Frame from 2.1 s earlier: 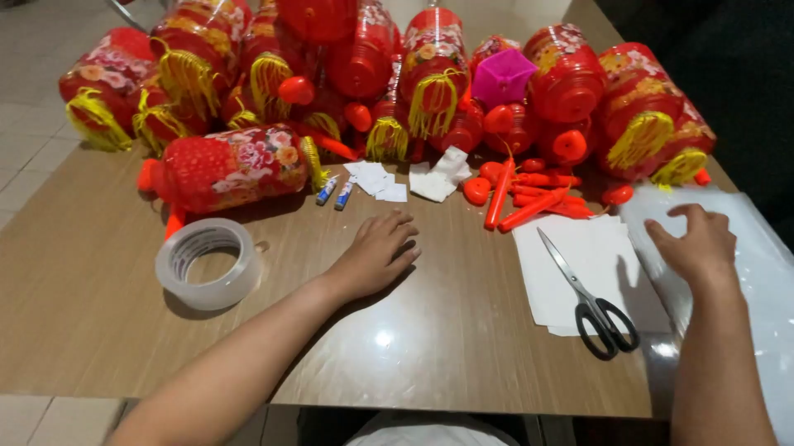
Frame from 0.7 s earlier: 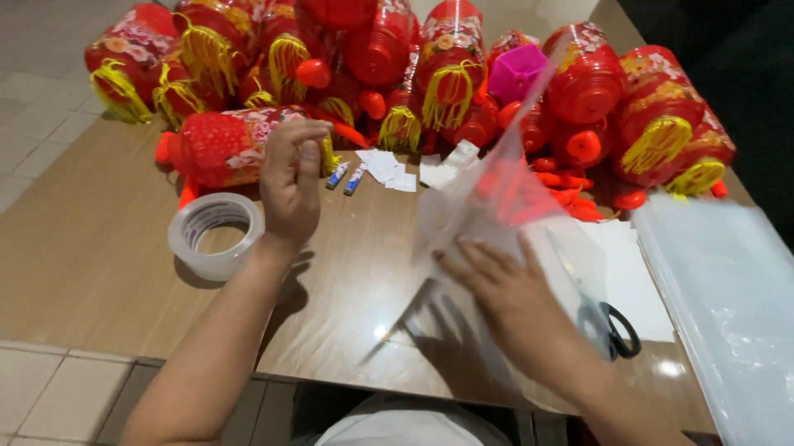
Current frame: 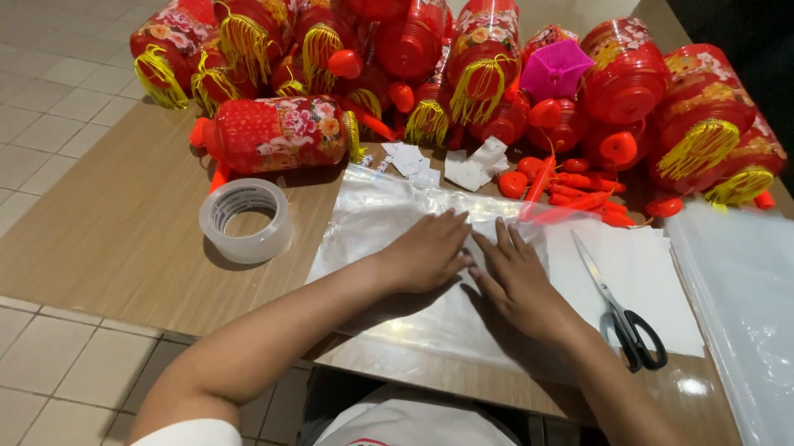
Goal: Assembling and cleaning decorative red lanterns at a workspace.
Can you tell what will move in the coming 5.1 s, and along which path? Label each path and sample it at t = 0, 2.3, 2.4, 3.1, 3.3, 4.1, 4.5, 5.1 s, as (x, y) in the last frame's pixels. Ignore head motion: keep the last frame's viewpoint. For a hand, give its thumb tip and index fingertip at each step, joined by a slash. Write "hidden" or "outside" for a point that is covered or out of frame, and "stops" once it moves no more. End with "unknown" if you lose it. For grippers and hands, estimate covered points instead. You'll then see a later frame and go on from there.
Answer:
clear plastic bag: (440, 275) (454, 287) stops
red floral lantern with yellow tassel: (279, 134) (605, 13) (597, 33) (410, 174) (423, 170) (413, 168) stops
red lantern handle tube: (220, 177) (551, 230) (553, 233) (516, 265) (513, 266) (500, 254) (492, 253) (515, 244)
left hand: (471, 261)/(471, 228) (596, 52)/outside (560, 47)/outside (436, 154)/(385, 127) (462, 183)/(458, 134) (473, 259)/(449, 252) (477, 261)/(453, 252) (474, 246)/(459, 239)
right hand: (472, 274)/(473, 236) (516, 227)/(542, 179) (519, 226)/(512, 224) (500, 277)/(492, 260) (502, 278)/(496, 271) (491, 270)/(484, 244) (504, 256)/(492, 264) (512, 260)/(517, 239)

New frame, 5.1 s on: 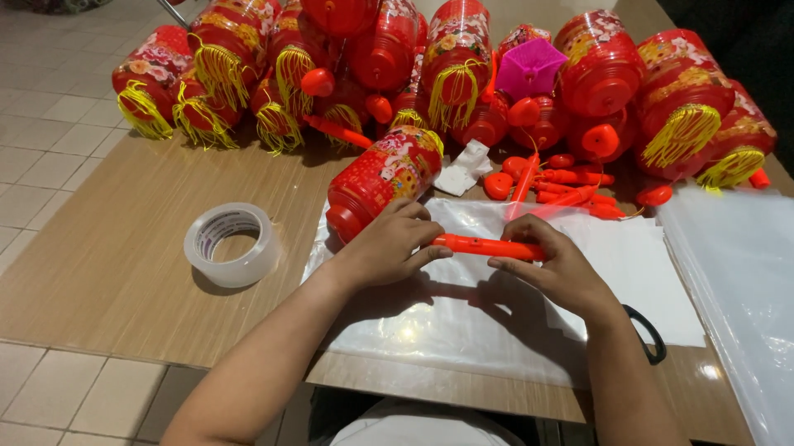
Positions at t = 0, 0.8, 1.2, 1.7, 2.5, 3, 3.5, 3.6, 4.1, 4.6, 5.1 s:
red floral lantern with yellow tassel: (386, 181) (386, 181) (386, 181) (386, 181) (386, 181) (404, 204) (453, 200) stops
red lantern handle tube: (494, 248) (491, 234) (494, 234) (560, 199) (315, 161) (257, 140) (283, 144) (291, 143) (305, 150) (336, 148) (434, 211)
blue and white battery: (350, 174) (350, 174) (350, 174) (350, 174) (350, 174) (350, 174) hidden hidden hidden (384, 75) (471, 178)
blue and white battery: (366, 177) (366, 177) (366, 177) (366, 177) (366, 177) (366, 177) hidden hidden hidden (395, 65) (491, 163)
left hand: (454, 253)/(441, 246) (446, 245)/(439, 233) (450, 246)/(442, 234) (447, 281)/(446, 253) (341, 162)/(334, 142) (280, 136)/(267, 124) (302, 140)/(275, 126) (313, 141)/(283, 124) (322, 154)/(294, 129) (351, 156)/(341, 152) (437, 222)/(436, 200)
right hand: (495, 264)/(499, 241) (510, 249)/(514, 224) (518, 236)/(520, 223) (550, 225)/(560, 218) (402, 221)/(404, 205) (375, 168)/(380, 165) (318, 180)/(327, 160) (312, 154)/(337, 148) (329, 172)/(331, 172) (383, 46)/(381, 64) (469, 153)/(477, 159)

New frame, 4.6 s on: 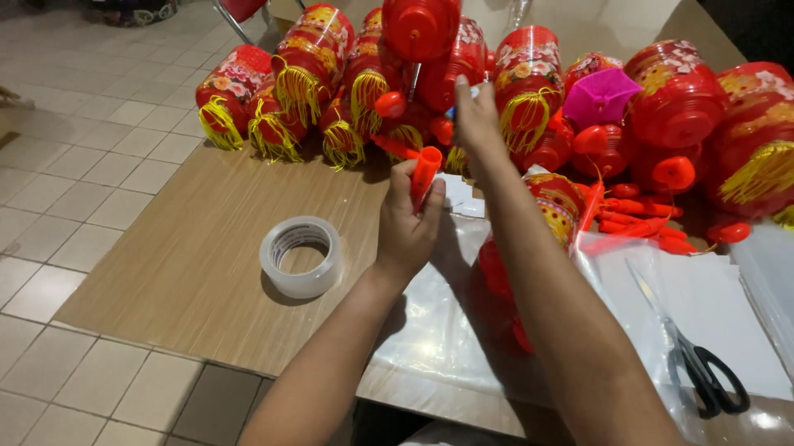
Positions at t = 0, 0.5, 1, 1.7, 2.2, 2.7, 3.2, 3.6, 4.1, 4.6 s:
red lantern handle tube: (424, 176) (509, 239) (518, 244) (518, 243) (510, 237) (515, 238) (691, 222) (636, 246) (566, 284) (558, 282)
blue and white battery: (462, 104) (559, 212) hidden hidden hidden hidden hidden hidden hidden hidden
blue and white battery: (471, 94) (579, 198) (570, 201) (558, 205) (554, 207) (534, 217) (747, 183) (637, 214) (544, 272) (536, 271)
left hand: (439, 184)/(428, 179) (513, 251)/(512, 229) (519, 259)/(520, 239) (525, 254)/(523, 240) (513, 248)/(517, 241) (528, 262)/(511, 224) (616, 343)/(602, 314) (566, 324)/(563, 294) (522, 277)/(516, 256) (514, 266)/(512, 249)
right hand: (464, 77)/(458, 93) (558, 187)/(564, 193) (550, 210)/(549, 213) (559, 186)/(573, 159) (551, 204)/(563, 182) (511, 261)/(512, 225) (708, 216)/(719, 202) (624, 246)/(635, 222) (556, 296)/(561, 285) (548, 296)/(552, 280)

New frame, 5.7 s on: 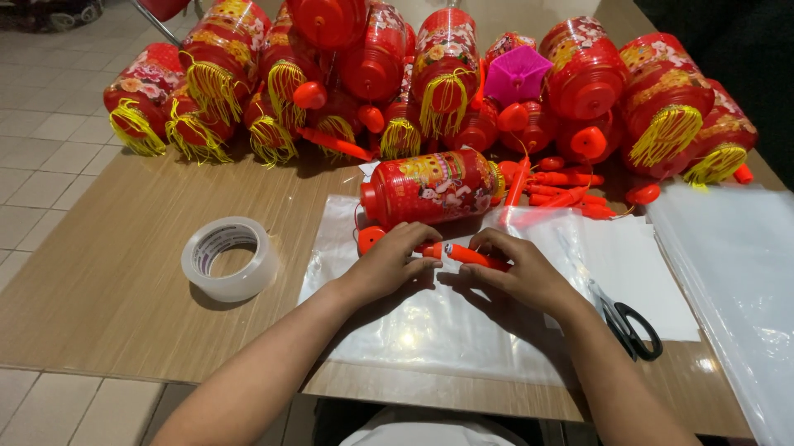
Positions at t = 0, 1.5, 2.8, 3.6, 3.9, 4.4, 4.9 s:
right hand: (471, 269)/(469, 249) (458, 273)/(452, 255) (467, 283)/(469, 260) (471, 271)/(469, 257) (471, 281)/(473, 253) (479, 260)/(470, 254) (474, 262)/(468, 248)

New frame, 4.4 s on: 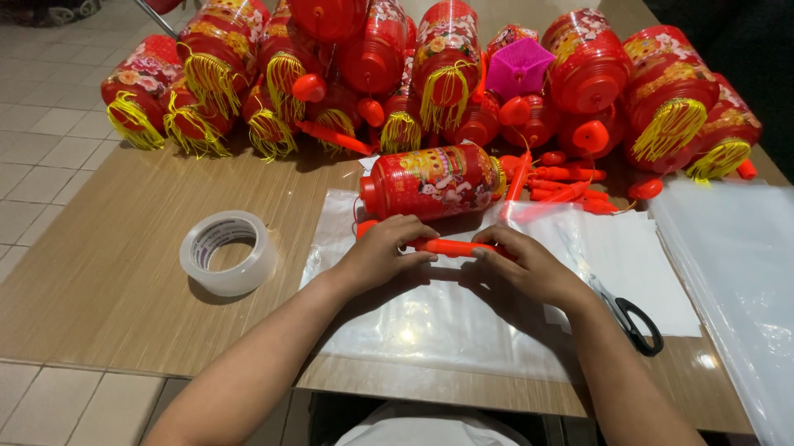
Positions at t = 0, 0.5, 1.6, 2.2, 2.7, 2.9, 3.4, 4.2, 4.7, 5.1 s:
right hand: (479, 254)/(470, 248) (474, 256)/(467, 242) (475, 259)/(471, 240) (472, 270)/(471, 246) (468, 265)/(463, 241) (473, 256)/(459, 246) (481, 250)/(472, 275) (471, 250)/(459, 274) (460, 268)/(448, 266) (457, 264)/(446, 262)

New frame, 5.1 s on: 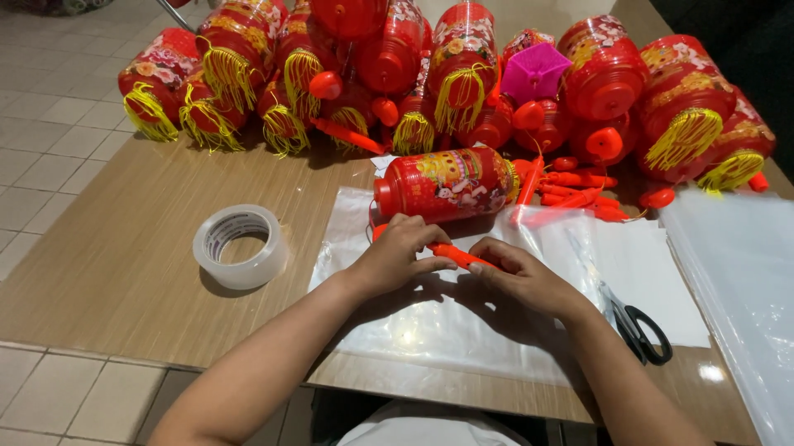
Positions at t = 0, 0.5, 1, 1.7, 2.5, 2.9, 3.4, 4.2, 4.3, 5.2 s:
red floral lantern with yellow tassel: (444, 185) (444, 185) (449, 195) (459, 157) (387, 132) (441, 233) (408, 220) (336, 135) stops
red lantern handle tube: (469, 260) (468, 261) (453, 293) (522, 247) (547, 224) (539, 226) (535, 227) (506, 244) (508, 244) (490, 244)
left hand: (452, 268)/(447, 246) (453, 268)/(446, 246) (425, 216)/(402, 158) (400, 185)/(398, 177) (425, 221)/(367, 152) (412, 200)/(392, 168) (391, 175)/(411, 148) (412, 158)/(356, 165) (410, 163)/(358, 179) (395, 162)/(374, 183)
right hand: (469, 265)/(458, 263) (467, 266)/(460, 266) (455, 299)/(454, 301) (525, 238)/(509, 247) (555, 197)/(536, 215) (545, 201)/(526, 217) (541, 205)/(526, 216) (515, 221)/(490, 231) (517, 219)/(490, 233) (489, 239)/(469, 222)

